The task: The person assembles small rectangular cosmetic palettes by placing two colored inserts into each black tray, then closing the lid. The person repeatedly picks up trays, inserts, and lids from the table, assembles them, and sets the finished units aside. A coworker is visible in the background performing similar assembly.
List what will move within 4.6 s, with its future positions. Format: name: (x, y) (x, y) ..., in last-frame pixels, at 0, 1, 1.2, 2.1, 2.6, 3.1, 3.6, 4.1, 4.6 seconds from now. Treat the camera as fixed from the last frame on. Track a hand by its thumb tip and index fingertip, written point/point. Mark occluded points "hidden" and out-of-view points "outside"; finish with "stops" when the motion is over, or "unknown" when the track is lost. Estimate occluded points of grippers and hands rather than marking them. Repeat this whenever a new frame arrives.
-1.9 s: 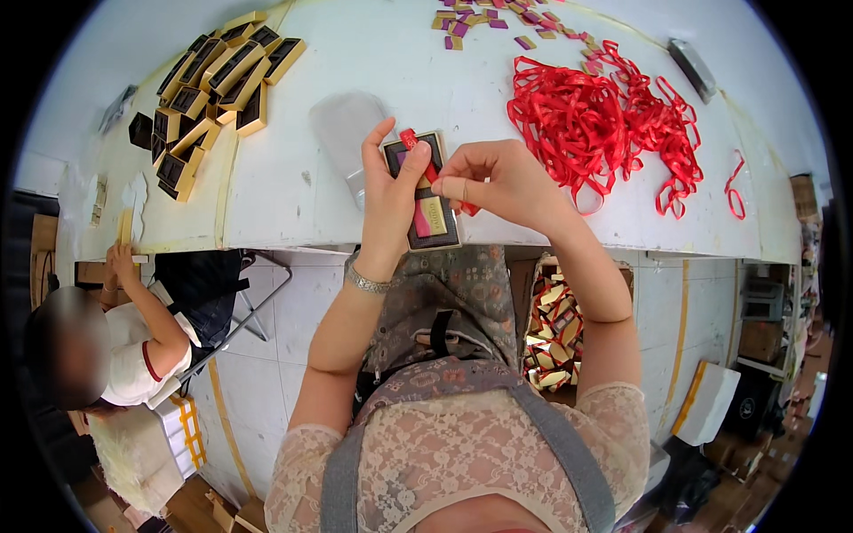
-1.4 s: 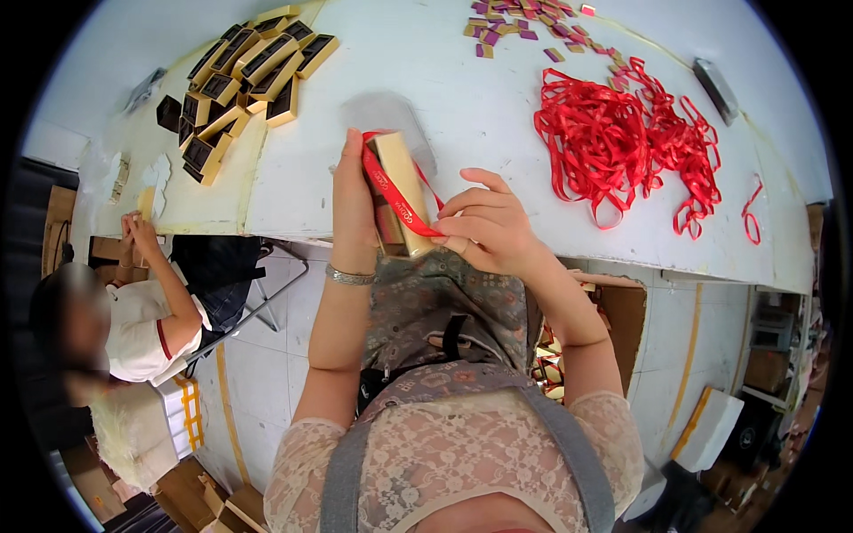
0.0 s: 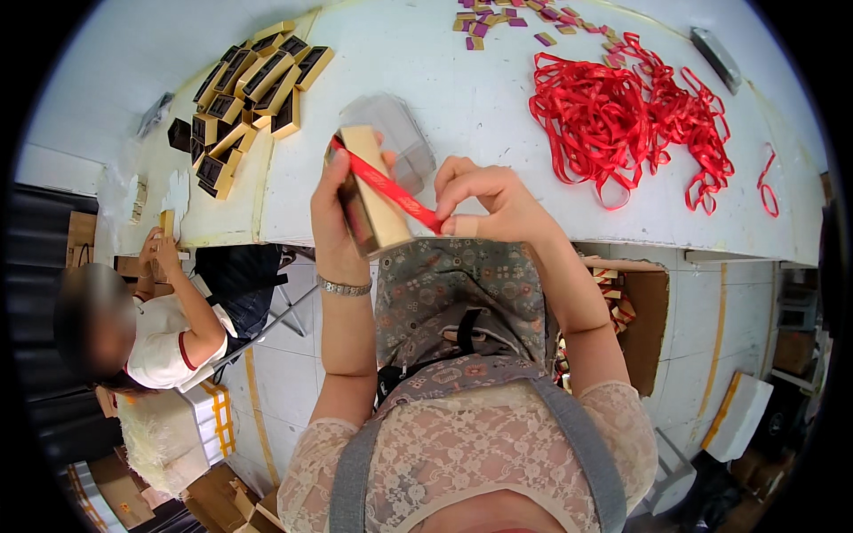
gold box with clear cover: (369, 191) (358, 198) (357, 198) (367, 201) (378, 204) (394, 220) (386, 234) (380, 283) (428, 256)
red ribbon loop: (389, 189) (369, 177) (368, 179) (399, 175) (401, 158) (418, 142) (437, 139) (462, 144) (482, 155)
left hand: (337, 152)/(350, 133) (338, 161)/(317, 146) (335, 161)/(314, 145) (344, 160)/(342, 146) (323, 169)/(353, 148) (343, 174)/(369, 156) (348, 194)/(369, 164) (376, 273)/(405, 184) (457, 259)/(469, 187)
right hand: (444, 233)/(438, 221) (432, 180)/(400, 167) (417, 199)/(392, 189) (435, 201)/(421, 191) (441, 157)/(434, 139) (477, 120)/(480, 104) (493, 106)/(491, 106) (514, 93)/(504, 96) (483, 128)/(488, 141)

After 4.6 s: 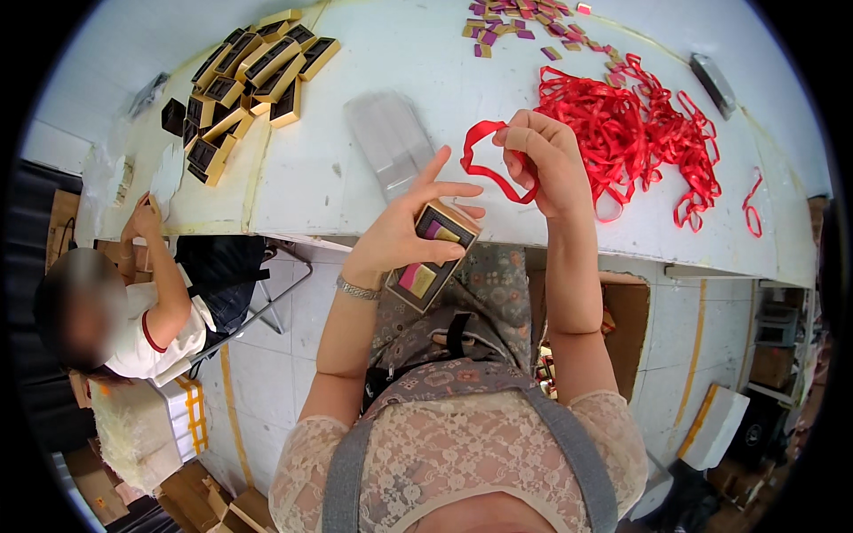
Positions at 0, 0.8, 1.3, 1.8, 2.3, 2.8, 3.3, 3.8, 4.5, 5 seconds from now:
gold box with clear cover: (433, 256) (399, 226) (418, 211) (403, 187) (397, 183) (394, 168) (393, 160) (428, 189) hidden hidden
red ribbon loop: (496, 160) (441, 164) (434, 189) (411, 174) (411, 162) (400, 152) (398, 152) (422, 168) hidden hidden
stack of clear plastic sleeves: (391, 140) (391, 140) (391, 140) (391, 140) (391, 140) (391, 140) (391, 140) (391, 140) (407, 142) (607, 170)
pile of red ribbons: (626, 136) (626, 136) (626, 136) (626, 136) (626, 136) (626, 136) (626, 136) (626, 136) (626, 136) (656, 135)
left hand: (464, 260)/(478, 190) (409, 183)/(407, 165) (384, 155)/(389, 152) (355, 126)/(372, 120) (377, 150)/(371, 119) (372, 127)/(363, 115) (380, 131)/(339, 128) (430, 166)/(388, 149) (411, 157)/(397, 142) (574, 208)/(575, 168)
right hand: (499, 133)/(503, 146) (464, 145)/(451, 160) (448, 199)/(437, 196) (443, 229)/(433, 201) (451, 224)/(437, 218) (433, 216)/(424, 217) (452, 195)/(445, 204) (483, 211)/(507, 166) (422, 145)/(437, 120) (617, 186)/(625, 166)

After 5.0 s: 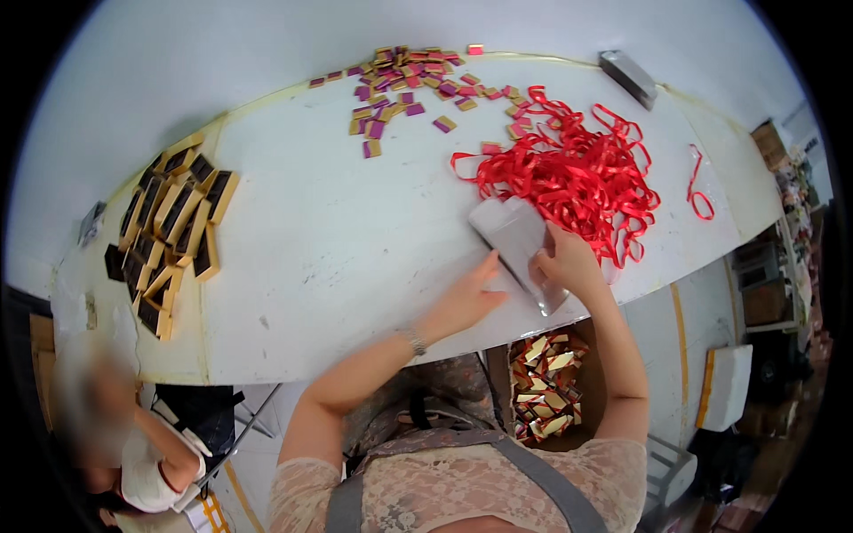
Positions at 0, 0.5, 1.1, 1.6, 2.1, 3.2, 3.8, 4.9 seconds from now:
stack of clear plastic sleeves: (521, 251) (509, 236) stops
pile of red ribbons: (576, 176) (560, 152) stops
gold box with black tray: (205, 251) (205, 251) (270, 223) (334, 223) (331, 221) (379, 192) (286, 168) (275, 128)
gold box with black tray: hidden hidden (208, 249) (208, 249) (208, 249) (208, 249) (185, 251) (373, 185)
purple and gold insert: (372, 148) (372, 148) (377, 156) (363, 163) (314, 224) (363, 193) (274, 172) (270, 119)
pink and gold insert: hidden hidden hidden hidden hidden hidden (285, 148) (272, 127)
left hand: (497, 293)/(491, 250) (205, 215)/(158, 203) (261, 217)/(254, 226) (336, 249)/(309, 205) (336, 249)/(318, 205) (378, 224)/(357, 177) (214, 242)/(189, 229) (370, 227)/(368, 189)
right hand: (540, 253)/(546, 226) (411, 151)/(407, 145) (380, 171)/(385, 158) (378, 177)/(369, 166) (338, 263)/(318, 234) (401, 200)/(380, 186) (329, 166)/(313, 155) (451, 93)/(444, 88)

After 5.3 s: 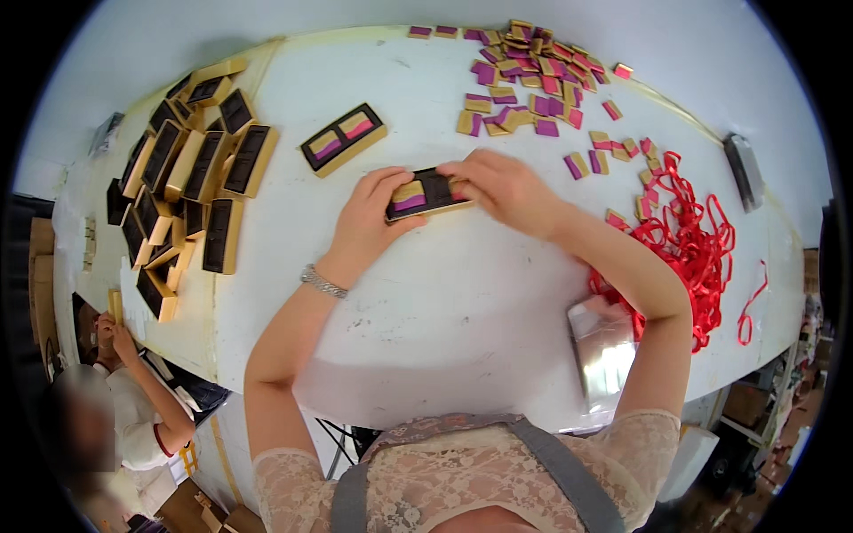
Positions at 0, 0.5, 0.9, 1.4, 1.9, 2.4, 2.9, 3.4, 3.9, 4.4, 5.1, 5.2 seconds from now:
gold box with black tray: (428, 193) (390, 210) (319, 140) stops
gold box with black tray: (221, 236) (220, 230) (397, 242) (446, 220) (443, 221) (444, 217) (432, 224) (442, 221) (446, 220) (376, 187) (381, 159) (381, 159)
gold box with black tray: (249, 160) (249, 160) (249, 160) (249, 160) (249, 160) (249, 160) (249, 160) (249, 160) (249, 160) (266, 197) (462, 235) (461, 233)
purple and gold insert: (408, 196) (368, 216) (313, 123) stops
pink and gold insert: (457, 187) (401, 207) (317, 151) stops
purple and gold insert: hidden hidden (483, 105) (471, 168) (425, 222) (423, 221) (423, 220) (424, 219) (428, 217) (359, 187) (392, 169) (392, 169)
pink and gold insert: hidden hidden hidden hidden hidden (481, 178) (471, 190) (460, 203) (461, 223) (398, 177) (367, 144) (367, 144)
purple and gold insert: hidden hidden hidden (484, 127) (484, 127) (484, 127) (484, 127) (484, 127) (484, 127) (484, 127) (475, 148) (477, 154)
left hand: (418, 226)/(409, 180) (242, 245)/(205, 221) (378, 274)/(385, 226) (425, 251)/(437, 202) (422, 254)/(436, 213) (423, 249)/(432, 203) (426, 247)/(419, 192) (426, 246)/(421, 194) (390, 220)/(373, 168) (266, 229)/(251, 210) (446, 264)/(454, 211) (445, 261)/(447, 202)
right hand: (476, 184)/(461, 165) (427, 230)/(404, 198) (463, 135)/(460, 115) (479, 182)/(474, 163) (464, 193)/(469, 173) (497, 185)/(484, 183) (473, 227)/(434, 200) (466, 210)/(455, 194) (473, 246)/(447, 211) (409, 180)/(398, 164) (488, 161)/(481, 149) (485, 164)/(479, 152)

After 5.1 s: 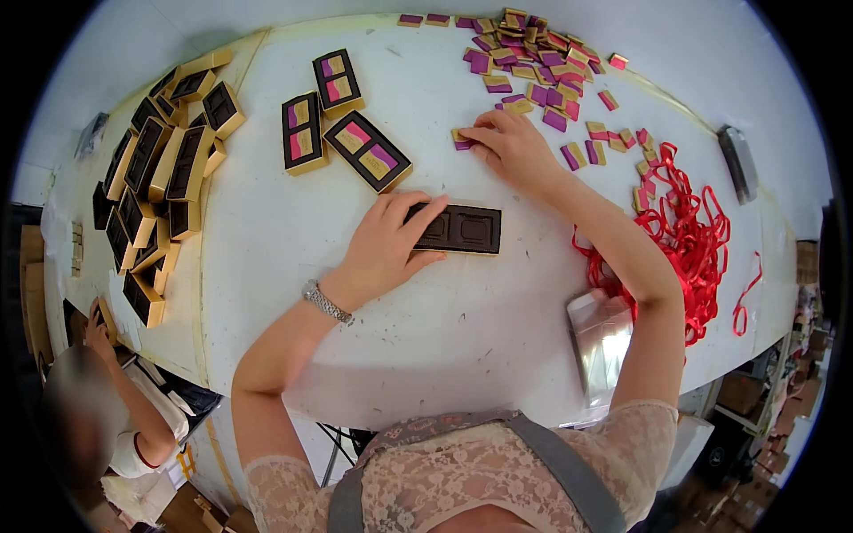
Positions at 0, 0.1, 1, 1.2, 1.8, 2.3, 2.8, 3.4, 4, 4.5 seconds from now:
gold box with black tray: (368, 151) (368, 151) (362, 152) (354, 59) stops
gold box with black tray: (453, 229) (453, 227) (449, 215) (429, 200) (402, 228) (343, 102) stops
gold box with black tray: (189, 163) (189, 163) (189, 163) (189, 163) (282, 188) (382, 220) (446, 223) (460, 225) (436, 202) (362, 139)
gold box with black tray: hidden hidden hidden hidden hidden (185, 209) (185, 209) (185, 209) (185, 209) (232, 220)
purple and gold insert: (378, 161) (378, 161) (372, 161) (361, 61) stops
pink and gold insert: (352, 136) (352, 136) (347, 137) (342, 49) stops
purple and gold insert: (464, 139) (466, 145) (429, 217) (406, 203) (374, 235) (327, 109) stops
pink and gold insert: hidden hidden (563, 101) (557, 108) (417, 227) (360, 97) stops
purple and gold insert: hidden hidden hidden hidden hidden hidden (479, 145) (437, 227) (413, 207) (341, 138)
pink and gold insert: hidden hidden hidden hidden hidden hidden hidden (555, 60) (453, 198) (381, 134)
left hand: (436, 260)/(444, 204) (435, 256)/(436, 195) (427, 242)/(436, 196) (415, 232)/(418, 181) (232, 163)/(198, 132) (354, 257)/(369, 216) (423, 258)/(409, 178) (426, 250)/(442, 210) (366, 225)/(358, 176) (241, 253)/(227, 243)
right hand: (477, 151)/(470, 140) (474, 155)/(468, 142) (557, 105)/(565, 102) (550, 113)/(545, 106) (444, 244)/(422, 211) (476, 117)/(473, 99) (491, 169)/(482, 151) (562, 81)/(555, 68) (472, 233)/(460, 202) (439, 143)/(429, 122)

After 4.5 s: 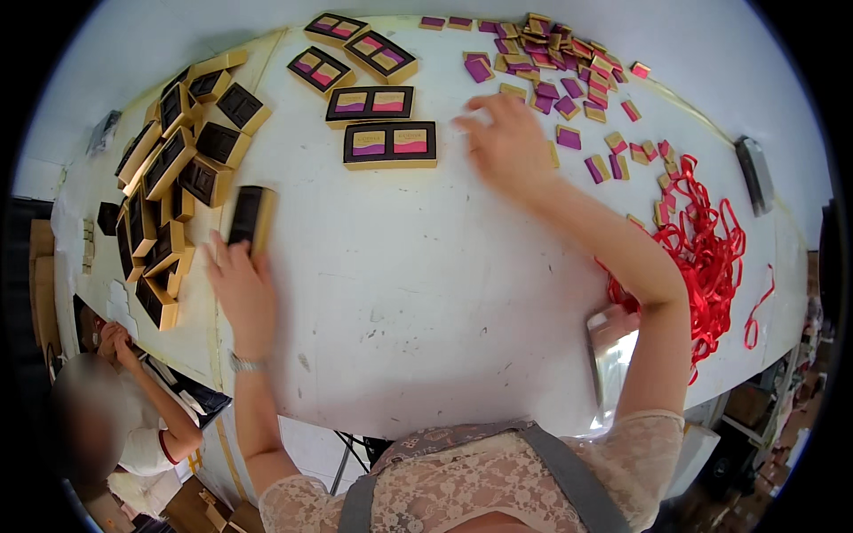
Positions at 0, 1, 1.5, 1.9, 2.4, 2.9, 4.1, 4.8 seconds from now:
gold box with black tray: (251, 221) (472, 252) (475, 249) (459, 222) (451, 226) (446, 230) (422, 195) (422, 195)
gold box with black tray: hidden (215, 180) (215, 180) (215, 180) (215, 180) (215, 180) (455, 252) (472, 251)
purple and gold insert: hidden (512, 158) (448, 254) (430, 226) (430, 224) (430, 226) (392, 179) hidden
pink and gold insert: hidden hidden hidden (592, 99) (581, 130) (470, 220) (435, 170) hidden
purple and gold insert: hidden hidden hidden hidden hidden hidden (500, 233) (445, 249)
left hand: (260, 255)/(245, 244) (451, 280)/(441, 221) (448, 282)/(454, 235) (437, 258)/(443, 216) (438, 250)/(443, 210) (422, 241)/(426, 202) (446, 273)/(440, 201) (449, 274)/(454, 228)
right hand: (467, 150)/(457, 128) (515, 177)/(512, 167) (491, 272)/(473, 258) (593, 106)/(591, 102) (584, 137)/(589, 133) (489, 245)/(483, 223) (515, 242)/(504, 225) (450, 304)/(442, 259)

